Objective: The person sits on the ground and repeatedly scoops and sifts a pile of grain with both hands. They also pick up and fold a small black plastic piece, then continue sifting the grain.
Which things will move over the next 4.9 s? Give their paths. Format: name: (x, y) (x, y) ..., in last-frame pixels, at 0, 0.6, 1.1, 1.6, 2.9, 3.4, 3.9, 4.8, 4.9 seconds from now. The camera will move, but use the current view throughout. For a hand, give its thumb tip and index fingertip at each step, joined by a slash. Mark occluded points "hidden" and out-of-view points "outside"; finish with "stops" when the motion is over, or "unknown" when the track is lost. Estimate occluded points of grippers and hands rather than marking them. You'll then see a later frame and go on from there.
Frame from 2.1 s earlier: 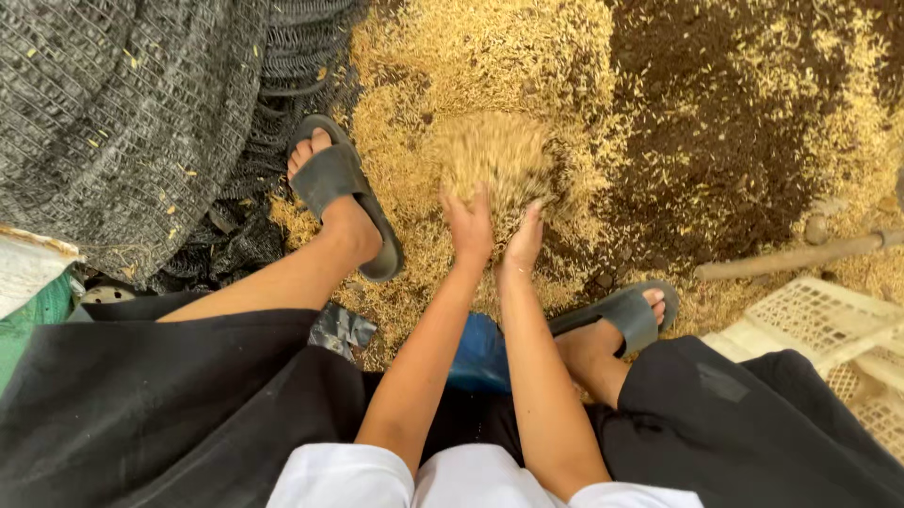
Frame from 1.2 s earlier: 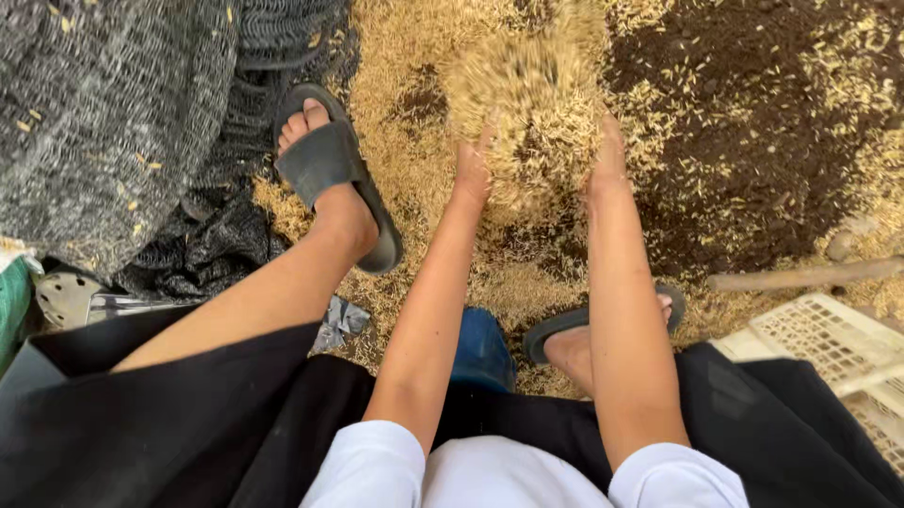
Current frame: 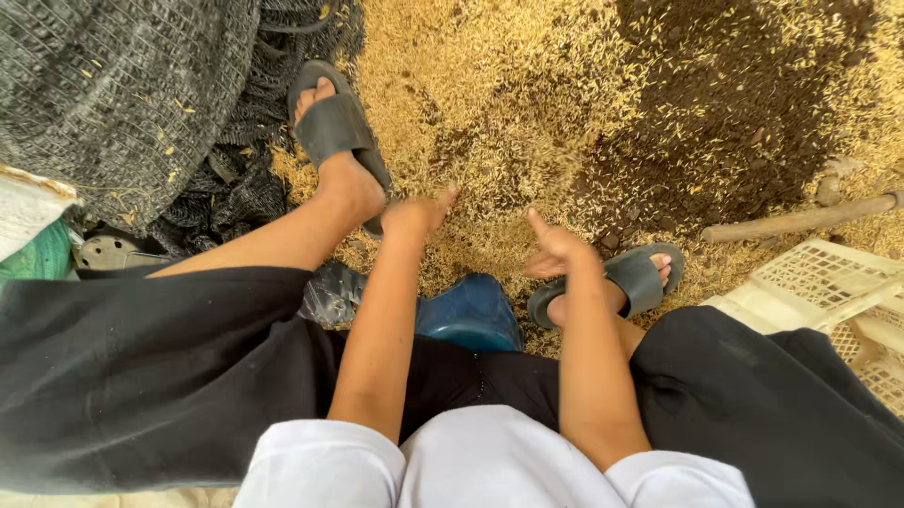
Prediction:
pile of golden grain husks: (494, 148) (496, 100) (510, 111) (480, 121) (496, 107) (473, 142) (473, 104) (491, 150) (479, 138)
left hand: (452, 181)/(428, 200) (439, 18)/outside (478, 78)/(474, 79) (446, 179)/(393, 165) (459, 120)/(449, 126) (443, 189)/(420, 210) (377, 89)/(381, 65) (406, 106)/(384, 94) (436, 128)/(398, 103)
right hand: (533, 205)/(543, 237) (553, 132)/(597, 124) (549, 104)/(569, 112) (524, 2)/outside (524, 131)/(548, 126) (498, 190)/(511, 218) (550, 89)/(568, 81) (595, 120)/(602, 103) (574, 130)/(586, 117)

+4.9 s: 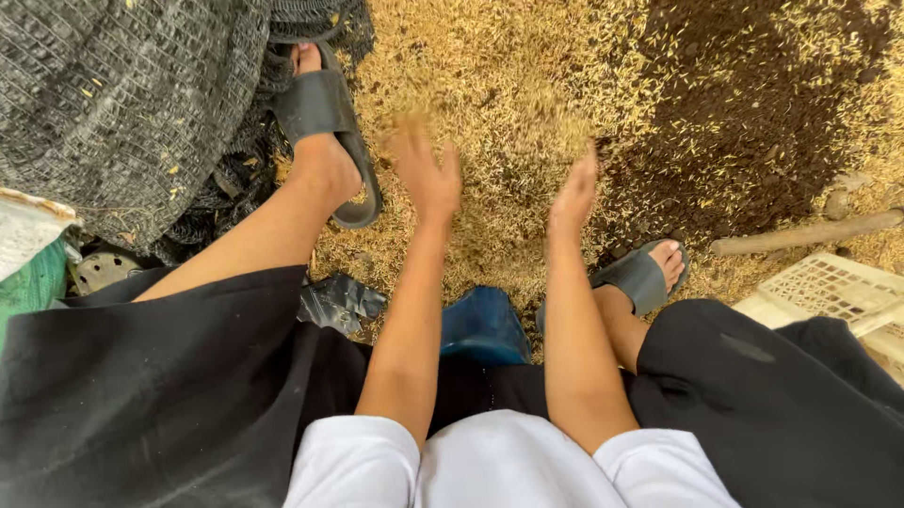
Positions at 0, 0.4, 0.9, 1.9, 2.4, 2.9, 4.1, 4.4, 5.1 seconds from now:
pile of golden grain husks: (494, 148) (504, 122) (493, 137) (516, 118) (493, 89) (480, 138) (504, 177) (512, 143) (496, 148)
left hand: (451, 137)/(412, 112) (469, 139)/(439, 143) (445, 200)/(397, 210) (420, 131)/(407, 121) (473, 110)/(446, 77) (416, 123)/(403, 104) (449, 146)/(445, 159) (490, 153)/(452, 127) (495, 172)/(433, 154)
right hand: (592, 142)/(604, 128) (529, 125)/(554, 124) (545, 207)/(605, 221) (643, 119)/(682, 107) (526, 93)/(546, 73) (538, 122)/(540, 109) (596, 145)/(584, 148) (562, 157)/(584, 165) (530, 179)/(553, 164)

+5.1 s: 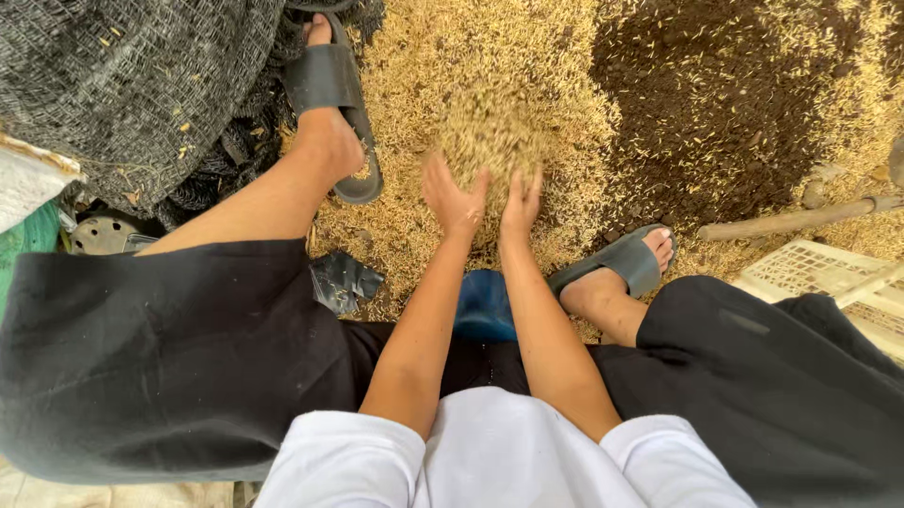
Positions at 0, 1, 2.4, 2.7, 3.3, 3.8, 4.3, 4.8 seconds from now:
pile of golden grain husks: (492, 134) (531, 30) (504, 108) (490, 125) (496, 100) (520, 39) (530, 15) (502, 68)
left hand: (491, 158)/(429, 139) (454, 77)/(447, 70) (438, 112)/(447, 143) (413, 212)/(391, 233) (457, 102)/(456, 103) (429, 110)/(375, 95) (444, 104)/(396, 88) (428, 129)/(423, 134)
right hand: (525, 164)/(546, 152) (549, 111)/(557, 114) (538, 130)/(552, 133) (563, 196)/(614, 199) (540, 113)/(564, 84) (567, 97)/(603, 79) (521, 95)/(555, 85) (531, 80)/(498, 82)

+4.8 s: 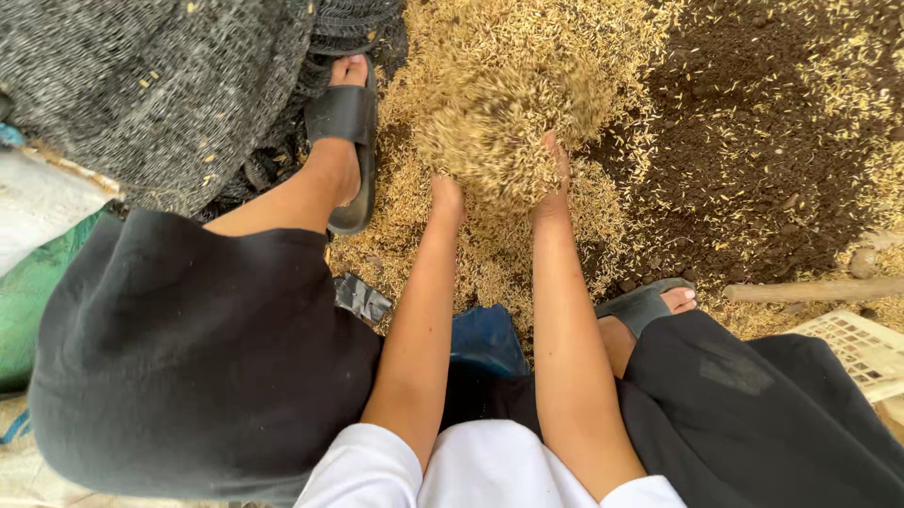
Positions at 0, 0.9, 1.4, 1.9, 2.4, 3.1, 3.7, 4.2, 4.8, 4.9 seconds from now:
pile of golden grain husks: (501, 127) (519, 34) outside (515, 158) (519, 180) (445, 270) (445, 270) (445, 270) (445, 270) (503, 181)
left hand: (452, 157)/(448, 160) (438, 78)/(419, 46) (504, 54)/(496, 17) (471, 136)/(445, 122) (524, 146)/(481, 131) (456, 164)/(427, 151) (460, 201)/(452, 212) (552, 274)/(544, 268) (433, 171)/(411, 145) (469, 192)/(429, 168)
right hand: (553, 120)/(523, 117) (651, 74)/(659, 61) (581, 32)/(588, 14) (609, 154)/(601, 140) (573, 147)/(589, 161) (445, 292)/(455, 286) (556, 169)/(542, 192) (807, 134)/(785, 140) (678, 156)/(716, 139) (600, 160)/(623, 141)

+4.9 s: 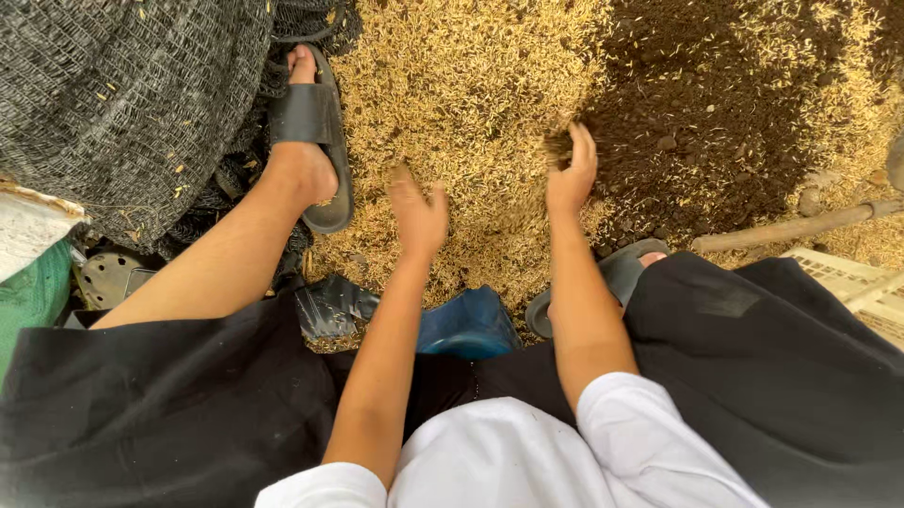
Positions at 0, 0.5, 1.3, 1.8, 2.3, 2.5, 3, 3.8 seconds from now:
pile of golden grain husks: (473, 148) (442, 175) (467, 31) (478, 129) (478, 104) (484, 139) (476, 118) (468, 153)
left hand: (439, 179)/(397, 161) (383, 148)/(390, 135) (503, 53)/(462, 11) (451, 118)/(431, 102) (487, 138)/(471, 151) (461, 122)/(460, 102) (487, 138)/(443, 146) (446, 192)/(450, 241)
right hand: (559, 134)/(578, 115) (490, 161)/(479, 161) (496, 67)/(516, 36) (545, 125)/(562, 97) (539, 124)/(541, 125) (557, 117)/(555, 103) (518, 136)/(533, 141) (491, 205)/(496, 208)

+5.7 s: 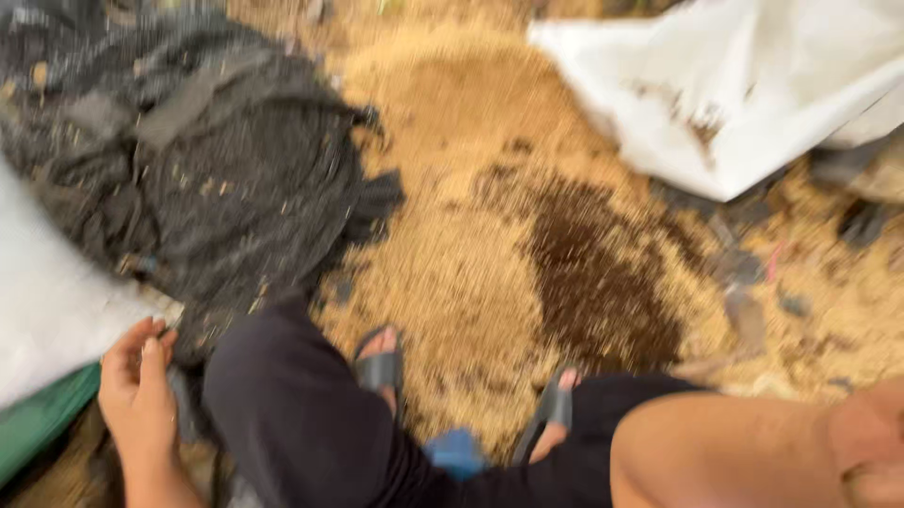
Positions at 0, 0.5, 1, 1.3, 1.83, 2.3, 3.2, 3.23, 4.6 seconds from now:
small black plastic bag: (320, 443) (320, 443) (320, 443) (320, 443) (320, 443) (320, 443) (320, 443) (320, 443) (348, 293)
left hand: (150, 343)/(143, 324) (195, 338)/(188, 323) (293, 417)/(274, 403) (225, 434)/(215, 434) (254, 467)/(247, 461) (288, 477)/(248, 490) (338, 413)/(286, 434) (340, 415)/(287, 434) (344, 284)/(329, 287)

